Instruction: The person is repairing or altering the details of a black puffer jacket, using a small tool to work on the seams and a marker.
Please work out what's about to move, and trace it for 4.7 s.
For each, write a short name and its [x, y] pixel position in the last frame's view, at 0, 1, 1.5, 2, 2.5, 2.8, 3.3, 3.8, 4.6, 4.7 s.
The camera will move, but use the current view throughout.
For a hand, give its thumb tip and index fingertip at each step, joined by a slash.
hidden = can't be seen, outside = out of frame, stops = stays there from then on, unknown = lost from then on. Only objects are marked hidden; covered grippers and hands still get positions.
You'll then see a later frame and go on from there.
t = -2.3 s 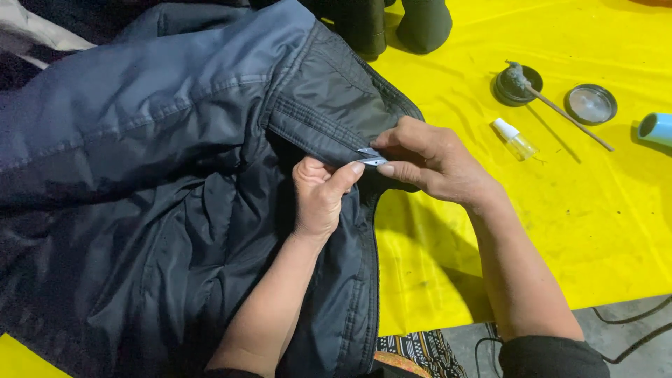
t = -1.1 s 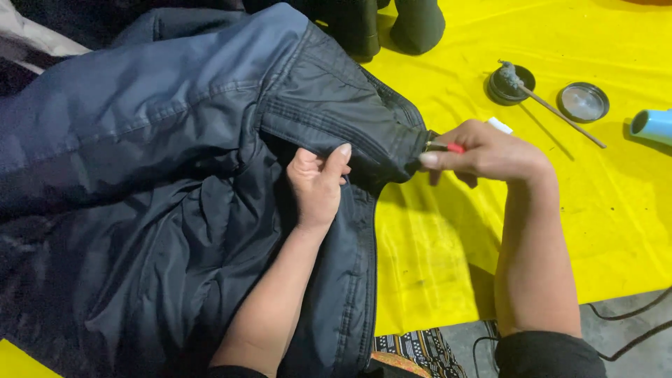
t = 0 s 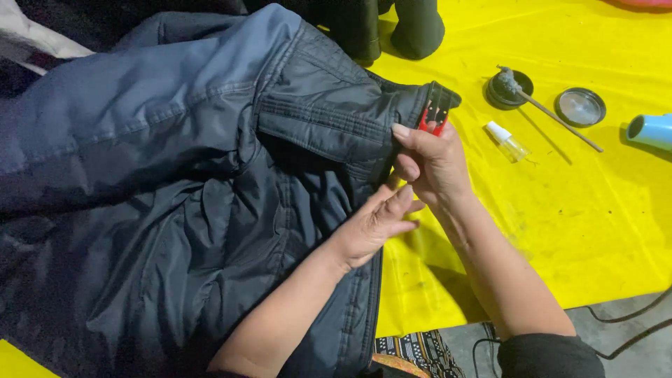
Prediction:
red-handled thread snips: [434, 118] [403, 140] [359, 163] [355, 159] [380, 159] [396, 148] [357, 166] [354, 167] [396, 137] [385, 136]
left hand: [410, 191]/[418, 181] [319, 151]/[324, 132] [312, 150]/[329, 137] [315, 148]/[328, 135] [321, 157]/[328, 144] [323, 155]/[331, 143] [314, 154]/[326, 140] [307, 148]/[327, 135] [358, 154]/[343, 138] [348, 151]/[336, 135]
right hand: [394, 128]/[399, 125] [384, 144]/[358, 132] [352, 174]/[344, 144] [355, 168]/[350, 142] [352, 168]/[358, 137] [367, 150]/[372, 130] [349, 175]/[347, 144] [351, 177]/[347, 148] [379, 145]/[379, 115] [371, 154]/[369, 121]

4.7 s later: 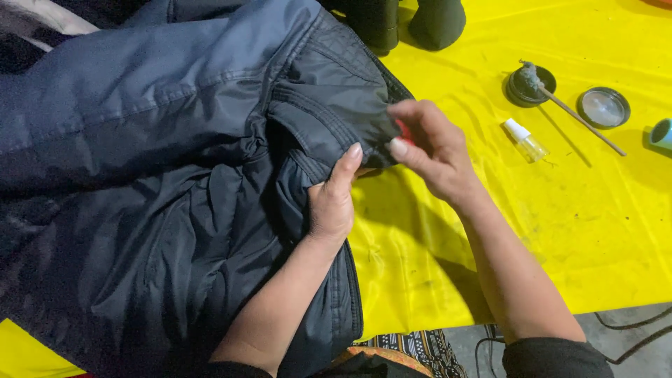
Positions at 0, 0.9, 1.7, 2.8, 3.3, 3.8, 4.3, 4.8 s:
red-handled thread snips: [400, 128] [400, 148] [444, 113] [445, 119] [392, 158] [389, 157] [427, 128] [419, 136]
left hand: [361, 142]/[348, 125] [341, 137]/[345, 146] [299, 143]/[330, 139] [339, 139]/[360, 130] [343, 141]/[349, 127] [339, 141]/[345, 124] [347, 143]/[354, 130] [350, 153]/[338, 132]
right hand: [385, 146]/[384, 112] [367, 154]/[379, 117] [408, 133]/[418, 86] [416, 127]/[433, 82] [381, 170]/[377, 147] [380, 163]/[378, 147] [403, 127]/[408, 111] [390, 138]/[400, 112]

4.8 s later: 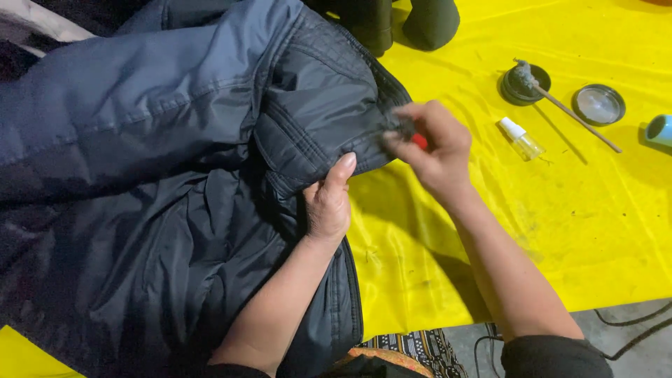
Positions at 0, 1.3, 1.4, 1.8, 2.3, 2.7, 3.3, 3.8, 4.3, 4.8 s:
red-handled thread snips: [413, 138] [386, 129] [397, 145] [434, 113] [423, 131] [423, 129] [368, 153] [375, 142] [421, 128] [387, 148]
left hand: [344, 156]/[331, 135] [337, 147]/[328, 128] [341, 151]/[333, 134] [312, 149]/[324, 124] [381, 171]/[366, 143] [330, 145]/[347, 128] [322, 148]/[352, 132] [330, 147]/[352, 128] [328, 151]/[351, 131] [319, 152]/[355, 130]
right hand: [384, 140]/[393, 114] [383, 139]/[378, 123] [370, 149]/[378, 119] [412, 109]/[421, 115] [388, 138]/[395, 128] [390, 135]/[398, 124] [367, 159]/[359, 132] [387, 144]/[372, 124] [398, 131]/[413, 92] [374, 153]/[376, 125]

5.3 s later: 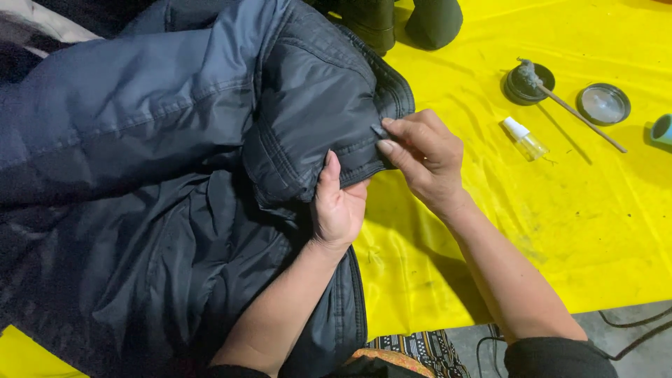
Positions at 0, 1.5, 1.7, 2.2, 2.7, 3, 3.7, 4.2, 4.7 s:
red-handled thread snips: [385, 136] [400, 146] [375, 153] [366, 150] [439, 124] [411, 130] [391, 147] [380, 140] [427, 138]
left hand: [323, 150]/[356, 127] [339, 150]/[329, 131] [328, 146]/[332, 129] [326, 147]/[343, 130] [334, 150]/[336, 131] [336, 148]/[339, 127] [326, 140]/[338, 126] [327, 140]/[343, 123] [331, 141]/[341, 125]
right hand: [382, 142]/[382, 121] [380, 157]/[383, 124] [372, 160]/[364, 134] [370, 158]/[363, 136] [411, 118]/[416, 111] [386, 139]/[388, 140] [377, 154]/[375, 129] [383, 147]/[379, 128] [400, 129]/[405, 120]

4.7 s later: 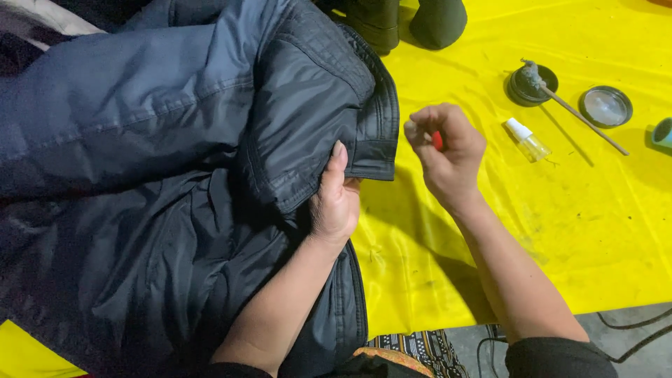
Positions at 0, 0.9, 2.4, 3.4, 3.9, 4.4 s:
red-handled thread snips: [432, 140] [394, 171] [403, 170] [442, 126] [430, 140] [410, 150]
left hand: [336, 142]/[347, 126] [343, 145]/[345, 127] [341, 144]/[352, 132] [364, 161]/[366, 138] [359, 167]/[364, 146] [349, 168]/[355, 141]
right hand: [404, 130]/[409, 121] [390, 151]/[381, 146] [379, 151]/[379, 143] [406, 133]/[415, 121] [393, 157]/[402, 128] [393, 162]/[389, 124]

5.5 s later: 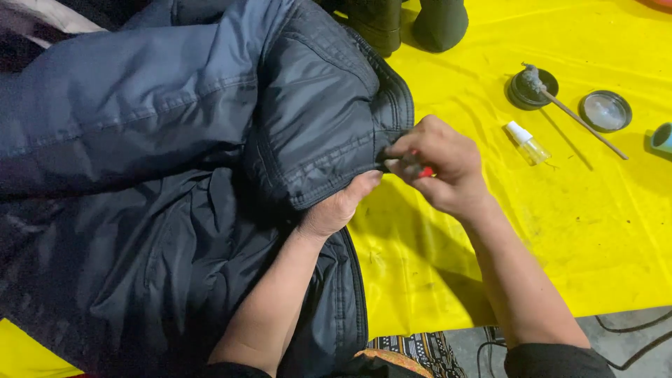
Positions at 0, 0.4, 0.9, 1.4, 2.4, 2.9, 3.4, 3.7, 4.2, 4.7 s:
red-handled thread snips: [420, 171] [394, 184] [404, 185] [431, 155] [398, 161] [391, 163] [413, 171] [439, 147] [446, 124] [426, 148]
left hand: [374, 175]/[384, 158] [370, 187]/[378, 164] [354, 178]/[366, 158] [367, 169]/[367, 138] [372, 168]/[364, 133] [373, 172]/[362, 134] [369, 172]/[361, 136] [365, 169]/[358, 135] [350, 162]/[343, 132] [373, 166]/[377, 172]
right hand: [385, 171]/[386, 153] [388, 166]/[384, 165] [378, 171]/[377, 166] [393, 146]/[403, 141] [384, 176]/[385, 148] [383, 175]/[383, 153] [383, 169]/[385, 153] [403, 149]/[401, 147] [415, 127]/[413, 135] [394, 161]/[400, 156]

